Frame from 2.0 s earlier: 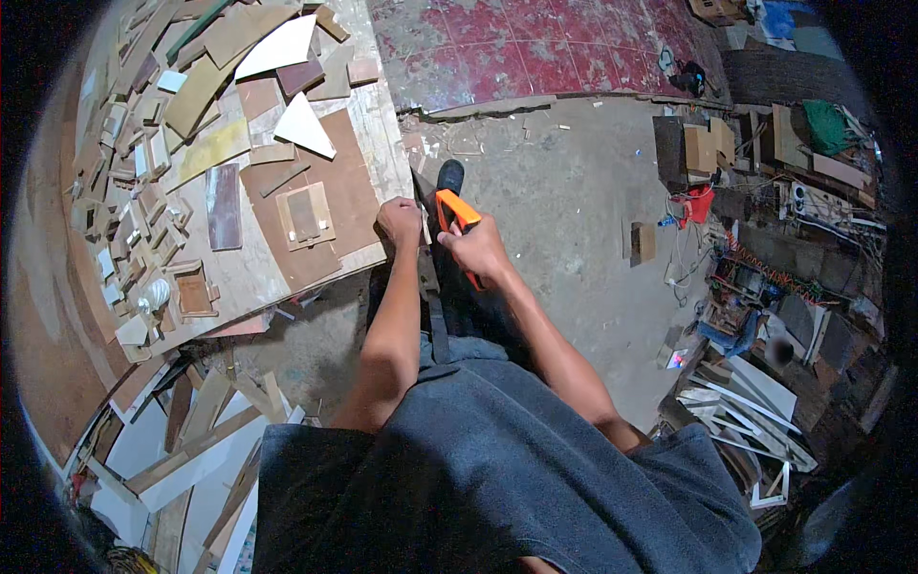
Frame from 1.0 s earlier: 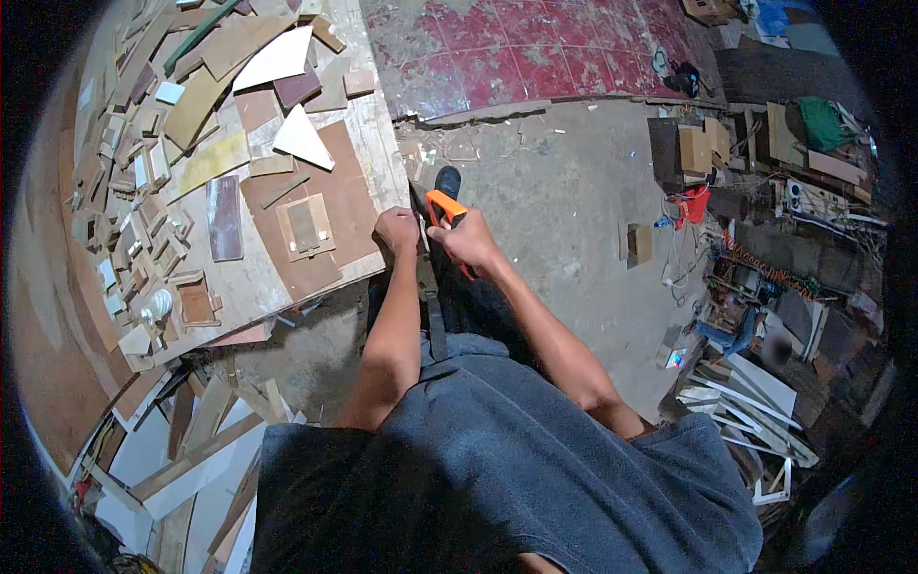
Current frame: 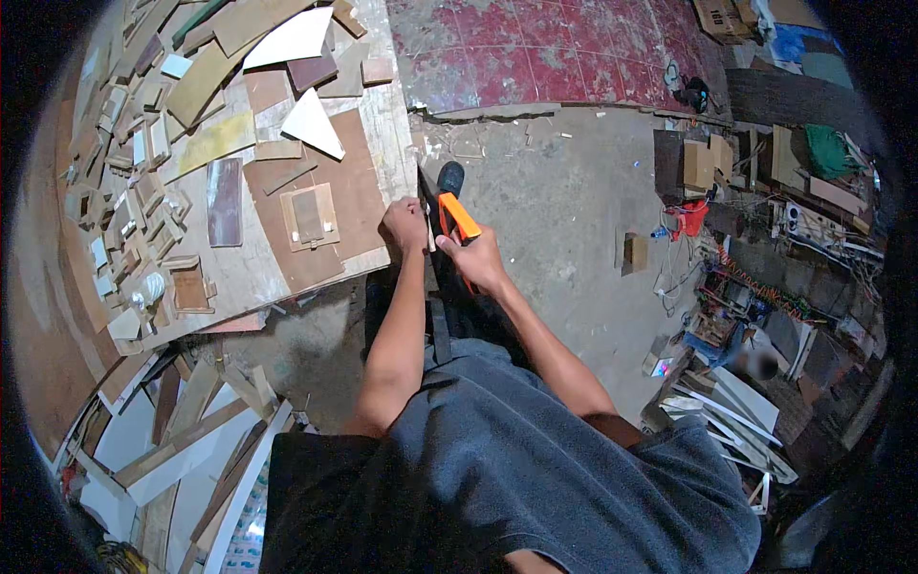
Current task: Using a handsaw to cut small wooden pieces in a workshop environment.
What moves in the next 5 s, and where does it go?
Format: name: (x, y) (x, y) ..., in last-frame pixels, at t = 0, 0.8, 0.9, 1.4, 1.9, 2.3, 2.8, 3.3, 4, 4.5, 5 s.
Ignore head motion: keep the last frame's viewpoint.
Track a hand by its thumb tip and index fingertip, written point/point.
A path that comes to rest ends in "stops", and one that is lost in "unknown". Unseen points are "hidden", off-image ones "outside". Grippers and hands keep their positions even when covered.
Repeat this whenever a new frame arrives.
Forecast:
handsaw with orange and black handle: (440, 205) (441, 196) (437, 197) (442, 188) (450, 191) (446, 184) (449, 191) (449, 177) (437, 176) (434, 174) (441, 171)
small pale wood piece: (427, 225) (429, 222) (426, 221) (423, 203) (425, 202) (423, 196) (424, 196) (431, 194) (420, 196) (417, 192) (426, 193)
left hand: (415, 204)/(416, 201) (411, 188)/(413, 187) (410, 188)/(412, 186) (407, 184)/(410, 185) (405, 185)/(407, 185) (409, 185)/(411, 184) (412, 189)/(413, 187) (412, 187)/(411, 186) (410, 194)/(408, 192) (415, 193)/(410, 191) (418, 193)/(415, 191)
right hand: (440, 240)/(457, 245) (434, 227)/(450, 232) (435, 229)/(450, 235) (438, 212)/(451, 213) (446, 214)/(457, 214) (443, 201)/(456, 202) (450, 219)/(459, 220) (441, 203)/(453, 205) (440, 191)/(459, 200) (439, 190)/(452, 199) (436, 187)/(447, 194)

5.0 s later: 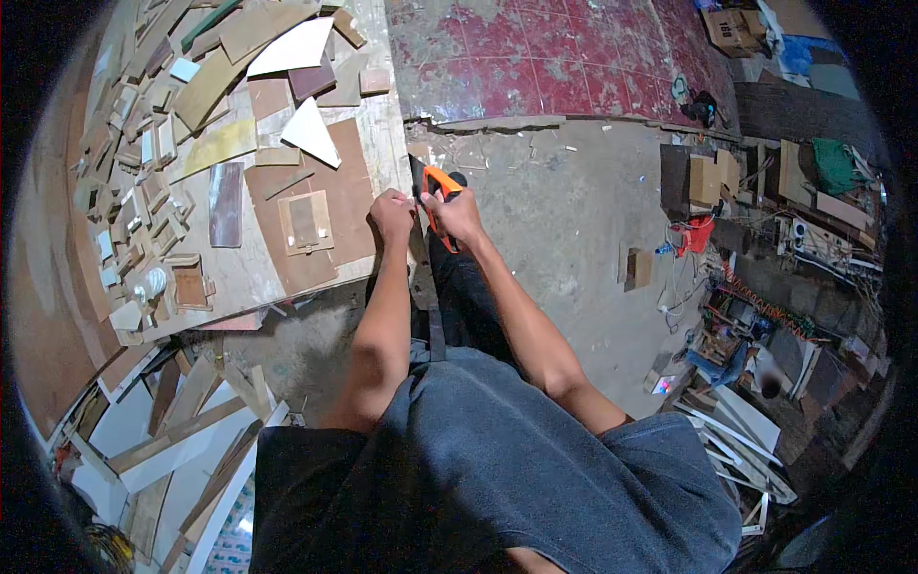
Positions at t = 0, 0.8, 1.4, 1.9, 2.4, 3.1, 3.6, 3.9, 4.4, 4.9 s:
handsaw with orange and black handle: (427, 181) (421, 178) (415, 184) (419, 179) (417, 193) (431, 185) (431, 202) (430, 195) (438, 188) (514, 214)
small pale wood piece: (416, 202) (411, 204) (413, 209) (417, 204) (413, 209) (417, 205) (411, 202) (412, 199) (426, 187) (397, 250)
left hand: (408, 203)/(405, 200) (404, 199)/(402, 196) (404, 199)/(399, 196) (407, 199)/(407, 197) (402, 200)/(404, 198) (405, 200)/(404, 197) (407, 202)/(401, 200) (407, 202)/(403, 197) (421, 191)/(423, 187) (391, 253)/(393, 248)
right hand: (423, 197)/(434, 204) (409, 196)/(425, 202) (407, 207)/(421, 213) (418, 202)/(431, 210) (418, 217)/(428, 219) (427, 204)/(442, 213) (429, 229)/(443, 239) (431, 222)/(448, 233) (447, 234)/(462, 248) (490, 250)/(506, 262)

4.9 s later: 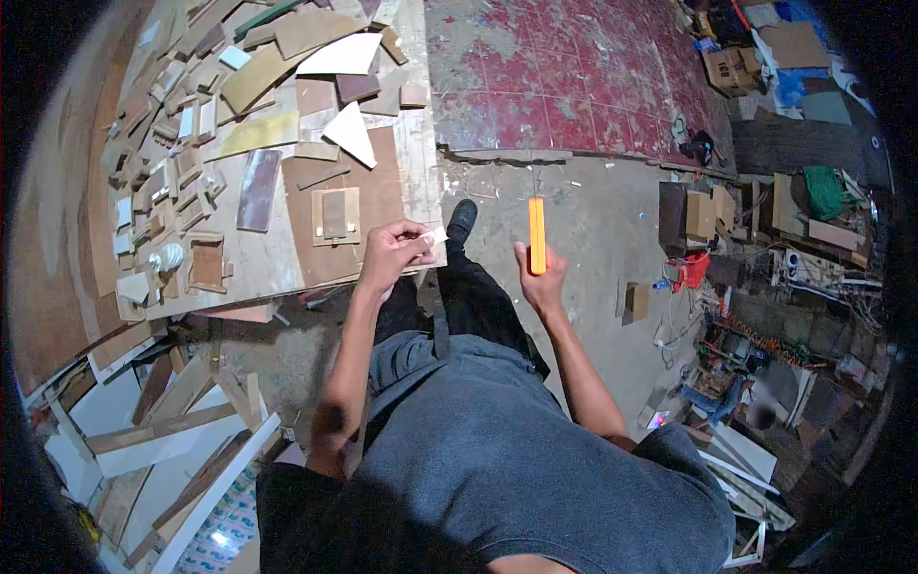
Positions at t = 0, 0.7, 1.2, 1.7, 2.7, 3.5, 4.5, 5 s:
handsaw with orange and black handle: (536, 215) (436, 210) (424, 191) (416, 177) (390, 198) stops
small pale wood piece: (432, 237) (354, 313) (320, 343) (327, 344) (378, 321) (395, 319) (377, 326) (384, 333)
left hand: (427, 239)/(428, 236) (347, 321)/(349, 308) (316, 351)/(316, 338) (318, 355)/(316, 340) (376, 323)/(377, 311) (394, 326)/(395, 313) (376, 336)/(369, 316) (372, 333)/(385, 334)
right hand: (514, 245)/(527, 259) (436, 289)/(440, 283) (431, 280)/(431, 264) (425, 255)/(426, 246) (390, 321)/(396, 312) (400, 318)/(412, 315) (388, 329)/(399, 332) (395, 348)/(414, 338)

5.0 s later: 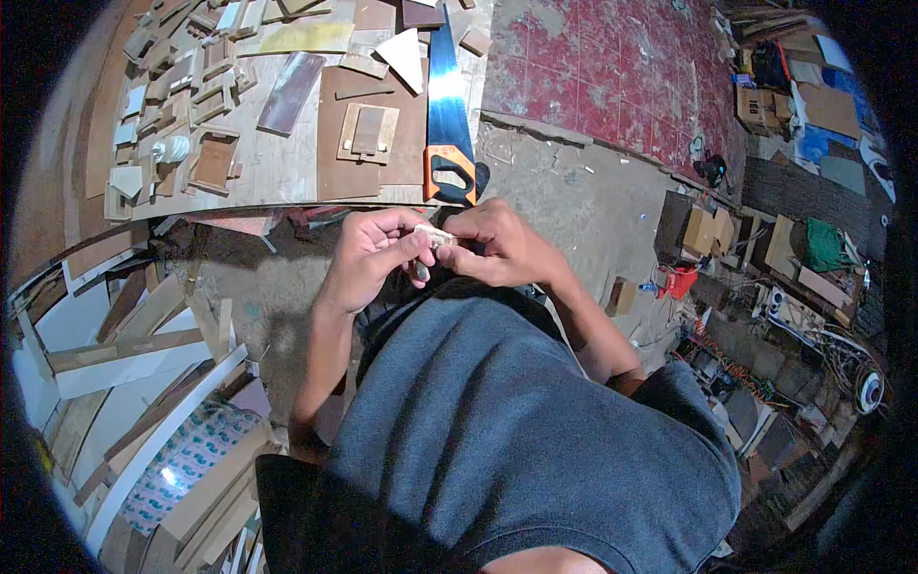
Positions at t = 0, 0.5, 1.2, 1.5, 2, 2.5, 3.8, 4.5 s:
small pale wood piece: (435, 237) (450, 262) (462, 300) (464, 300) (444, 260) hidden (435, 235) (427, 240)
left hand: (425, 233)/(435, 239) (445, 254)/(428, 267) (458, 295)/(444, 299) (459, 297)/(445, 300) (444, 262)/(434, 263) (432, 246)/(423, 243) (435, 227)/(424, 245) (413, 239)/(416, 241)
right hand: (446, 255)/(463, 251) (458, 282)/(478, 267) (468, 315)/(492, 302) (472, 315)/(493, 303) (461, 272)/(457, 259) (455, 250)/(456, 242) (447, 246)/(452, 233) (453, 247)/(455, 243)

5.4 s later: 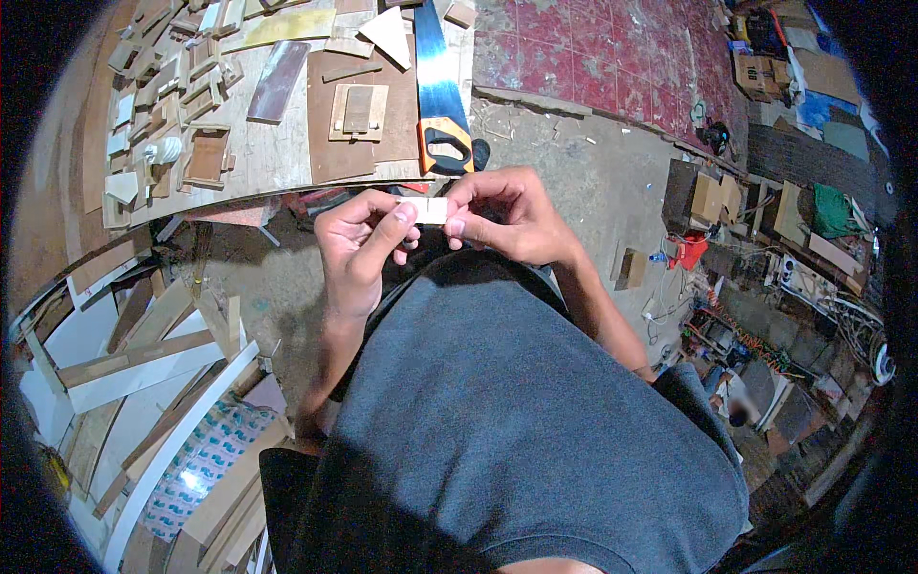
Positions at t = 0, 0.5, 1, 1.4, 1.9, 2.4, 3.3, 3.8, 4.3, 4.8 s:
small pale wood piece: (425, 210) (439, 236) (432, 237) (422, 236) (439, 254) (461, 238) (462, 241) (461, 258) stops
left hand: (402, 206)/(412, 213) (420, 233)/(427, 234) (424, 241)/(418, 241) (405, 234)/(412, 237) (420, 241)/(427, 242) (457, 245)/(452, 238) (452, 238)/(449, 227) (448, 254)/(439, 252) (457, 249)/(438, 252) (457, 245)/(440, 247)
right hand: (446, 227)/(447, 227) (461, 247)/(473, 247) (462, 231)/(482, 239) (459, 239)/(455, 231) (473, 220)/(472, 239) (488, 228)/(478, 224) (464, 218)/(463, 212) (457, 239)/(457, 230) stops

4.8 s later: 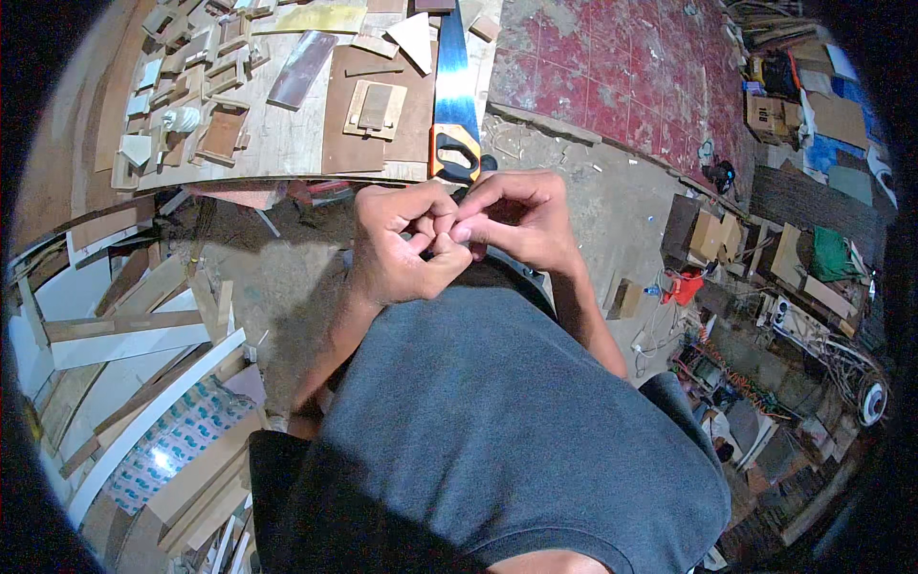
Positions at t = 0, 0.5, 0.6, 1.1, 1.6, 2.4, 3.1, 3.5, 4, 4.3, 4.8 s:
small pale wood piece: (459, 241) (457, 235) (457, 234) (451, 242) (452, 236) (481, 253) (494, 263) (502, 268) (524, 246) (517, 235) (486, 229)
left hand: (457, 236)/(441, 234) (455, 230)/(439, 230) (454, 229)/(438, 230) (428, 222)/(421, 225) (403, 198)/(405, 218) (471, 233)/(474, 220) (477, 230)/(465, 225) (468, 198)/(442, 210) (487, 214)/(482, 204) (480, 212)/(485, 198) (455, 199)/(459, 191)
right hand: (457, 227)/(460, 222) (459, 225)/(460, 219) (458, 226)/(459, 219) (453, 224)/(455, 216) (462, 216)/(464, 205) (484, 224)/(484, 210) (474, 231)/(473, 216) (495, 246)/(483, 231) (526, 217)/(484, 229) (521, 200)/(475, 212) (476, 190)/(469, 195)

